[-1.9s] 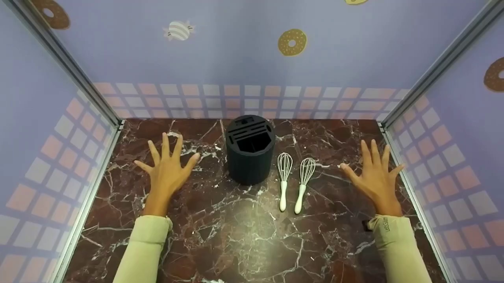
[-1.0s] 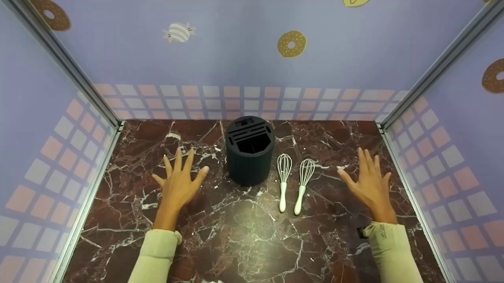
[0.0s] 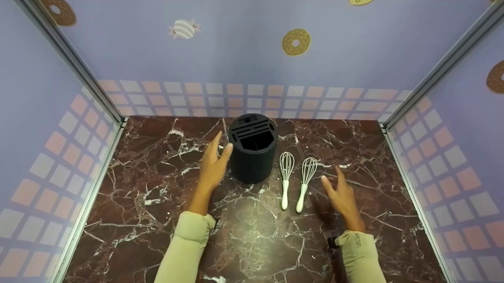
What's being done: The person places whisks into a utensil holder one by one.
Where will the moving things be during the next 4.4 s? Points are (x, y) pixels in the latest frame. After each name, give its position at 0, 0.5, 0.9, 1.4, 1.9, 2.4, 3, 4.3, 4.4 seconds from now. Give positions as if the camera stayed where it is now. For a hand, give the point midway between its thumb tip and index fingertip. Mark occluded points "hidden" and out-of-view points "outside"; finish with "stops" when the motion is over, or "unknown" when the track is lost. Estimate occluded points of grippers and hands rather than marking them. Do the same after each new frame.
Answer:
white whisk: (305, 185) (305, 185) (304, 185) (305, 185) (306, 185) (303, 180) (299, 171) (289, 142) (287, 137)
left hand: (223, 135) (232, 126) stops
right hand: (327, 168) (312, 173) (301, 179) (300, 185) (300, 185) (297, 179) (292, 171) (282, 144) (280, 140)

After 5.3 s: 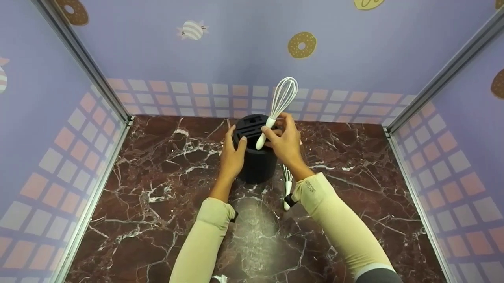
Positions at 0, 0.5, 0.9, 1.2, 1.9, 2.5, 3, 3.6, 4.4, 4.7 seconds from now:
white whisk: (274, 116) (263, 127) (258, 136) (254, 143) stops
right hand: (264, 118) (258, 126) (256, 126) (258, 123) (294, 122) (299, 149) (289, 170) (284, 179) (285, 180) (284, 173)

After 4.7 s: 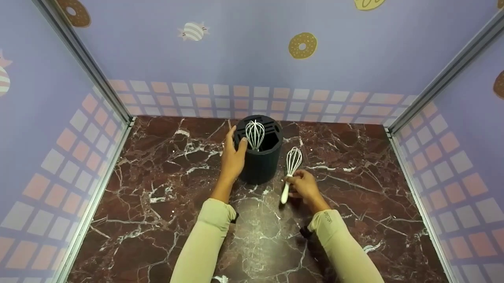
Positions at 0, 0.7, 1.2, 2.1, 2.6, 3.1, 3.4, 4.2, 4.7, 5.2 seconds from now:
white whisk: (289, 176) (292, 159) (290, 141) (291, 115) (280, 128) (275, 133) stops
right hand: (285, 174) (288, 157) (285, 140) (285, 115) (279, 122) (276, 122) (276, 122) (281, 121) (278, 120) (279, 125)

